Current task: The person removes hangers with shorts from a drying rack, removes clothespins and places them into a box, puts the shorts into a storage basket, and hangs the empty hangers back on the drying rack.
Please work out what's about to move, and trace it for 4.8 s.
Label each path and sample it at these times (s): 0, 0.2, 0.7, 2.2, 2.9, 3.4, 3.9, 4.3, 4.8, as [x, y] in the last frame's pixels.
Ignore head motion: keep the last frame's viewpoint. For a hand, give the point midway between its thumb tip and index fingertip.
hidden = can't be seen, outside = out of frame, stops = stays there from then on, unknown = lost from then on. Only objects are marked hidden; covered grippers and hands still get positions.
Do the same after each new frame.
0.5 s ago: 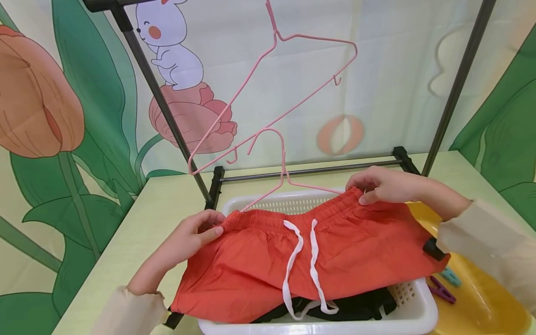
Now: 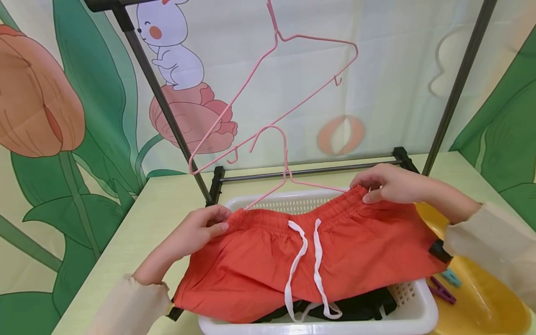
red shorts with white drawstring: [307, 255] [309, 253] [312, 249] [318, 248] [317, 242] [317, 236] [318, 234] [317, 236] [314, 244]
pink wire hanger: [291, 194] [292, 191] [295, 185] [285, 189] [274, 183] [264, 176] [256, 172] [250, 168] [249, 167]
left hand: [230, 217] [233, 213] [240, 195] [263, 185] [251, 181] [243, 176] [239, 176] [235, 173] [233, 171]
right hand: [340, 194] [342, 192] [347, 186] [338, 189] [360, 181] [377, 175] [387, 177] [386, 187] [375, 205]

